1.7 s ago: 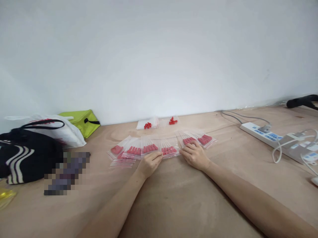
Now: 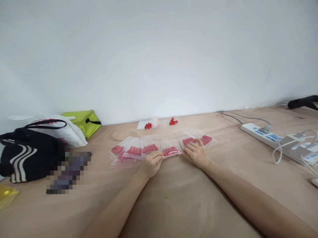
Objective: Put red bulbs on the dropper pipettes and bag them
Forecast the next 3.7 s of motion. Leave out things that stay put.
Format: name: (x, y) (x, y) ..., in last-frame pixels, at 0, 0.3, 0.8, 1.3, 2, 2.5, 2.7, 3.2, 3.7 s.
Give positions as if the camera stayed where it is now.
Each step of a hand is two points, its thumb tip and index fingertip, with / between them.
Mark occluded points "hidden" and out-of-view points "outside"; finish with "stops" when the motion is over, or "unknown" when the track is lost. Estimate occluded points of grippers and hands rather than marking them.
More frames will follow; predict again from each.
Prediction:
clear bag of red-bulb pipettes: (170, 148) (172, 149) (167, 142) (164, 141) stops
clear bag of red-bulb pipettes: (188, 138) (188, 138) (187, 139) (179, 145) (179, 145) stops
left hand: (163, 157)/(165, 160) (165, 159)/(169, 154) (171, 152)/(173, 148) (172, 153)/(173, 154) (173, 153)/(173, 154) (172, 153)/(173, 153) (171, 152)/(172, 154) (173, 152)/(174, 153) (172, 151)/(174, 151)
right hand: (180, 151)/(186, 154) (191, 153)/(192, 146) (190, 145)/(189, 148) (179, 156)/(178, 154) (183, 158)/(185, 155) (190, 150)/(188, 151) (192, 149)/(189, 151) (183, 150)/(181, 153) (186, 150)/(185, 152)

